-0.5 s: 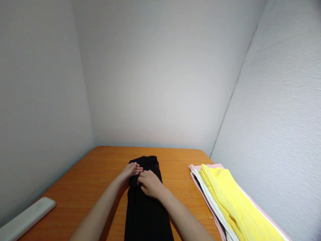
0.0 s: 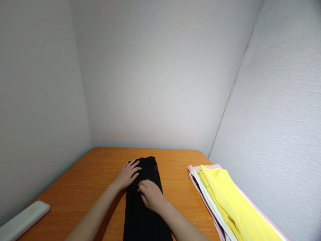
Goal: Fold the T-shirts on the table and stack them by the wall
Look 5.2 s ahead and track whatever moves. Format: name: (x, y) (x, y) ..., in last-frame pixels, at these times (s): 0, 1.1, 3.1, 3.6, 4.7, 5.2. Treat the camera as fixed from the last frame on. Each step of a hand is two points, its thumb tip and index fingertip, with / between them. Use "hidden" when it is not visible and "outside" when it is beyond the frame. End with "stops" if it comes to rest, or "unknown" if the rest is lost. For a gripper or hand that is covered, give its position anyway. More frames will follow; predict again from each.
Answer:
black T-shirt: (140, 204) (148, 189) (146, 211) (145, 204) (145, 198) (147, 189)
left hand: (138, 173)/(141, 170) (138, 174)/(143, 168) (125, 213)/(130, 210) (130, 195)/(127, 190) (139, 201)/(138, 182) unknown
right hand: (142, 194)/(138, 193) (130, 210)/(127, 194) (163, 208)/(161, 205) (157, 185)/(158, 181) (143, 214)/(147, 188) (155, 207)/(165, 194)

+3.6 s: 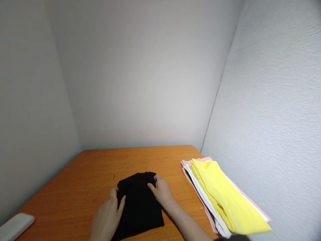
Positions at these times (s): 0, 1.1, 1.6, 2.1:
black T-shirt: (139, 204) (138, 197) (141, 189) (201, 195)
left hand: (122, 196)/(120, 191) (133, 201)/(131, 182) unknown
right hand: (150, 184)/(152, 179) (136, 214)/(140, 188) (150, 205)/(159, 191) (221, 188)/(217, 177)

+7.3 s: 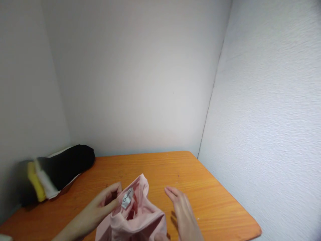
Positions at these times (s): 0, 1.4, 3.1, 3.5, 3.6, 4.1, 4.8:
pink T-shirt: (134, 218) hidden hidden (168, 201) (160, 191) (146, 194) (156, 198)

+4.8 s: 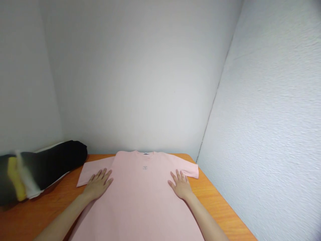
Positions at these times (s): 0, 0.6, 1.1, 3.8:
pink T-shirt: (141, 199) (141, 199) (141, 199) (151, 211)
left hand: (112, 180)/(110, 172) (113, 181)/(110, 172) outside/(102, 220) unknown
right hand: (169, 182)/(172, 173) (173, 184)/(175, 175) (182, 231)/(184, 207) outside

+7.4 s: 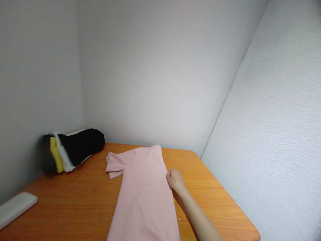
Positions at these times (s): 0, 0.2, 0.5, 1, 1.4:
pink T-shirt: (145, 197) (148, 191) (145, 189) (147, 186) (143, 184)
right hand: (169, 174)/(168, 177) (171, 175)/(171, 177) (155, 167)/(155, 168) (136, 173)/(134, 175) (135, 162)/(136, 164)

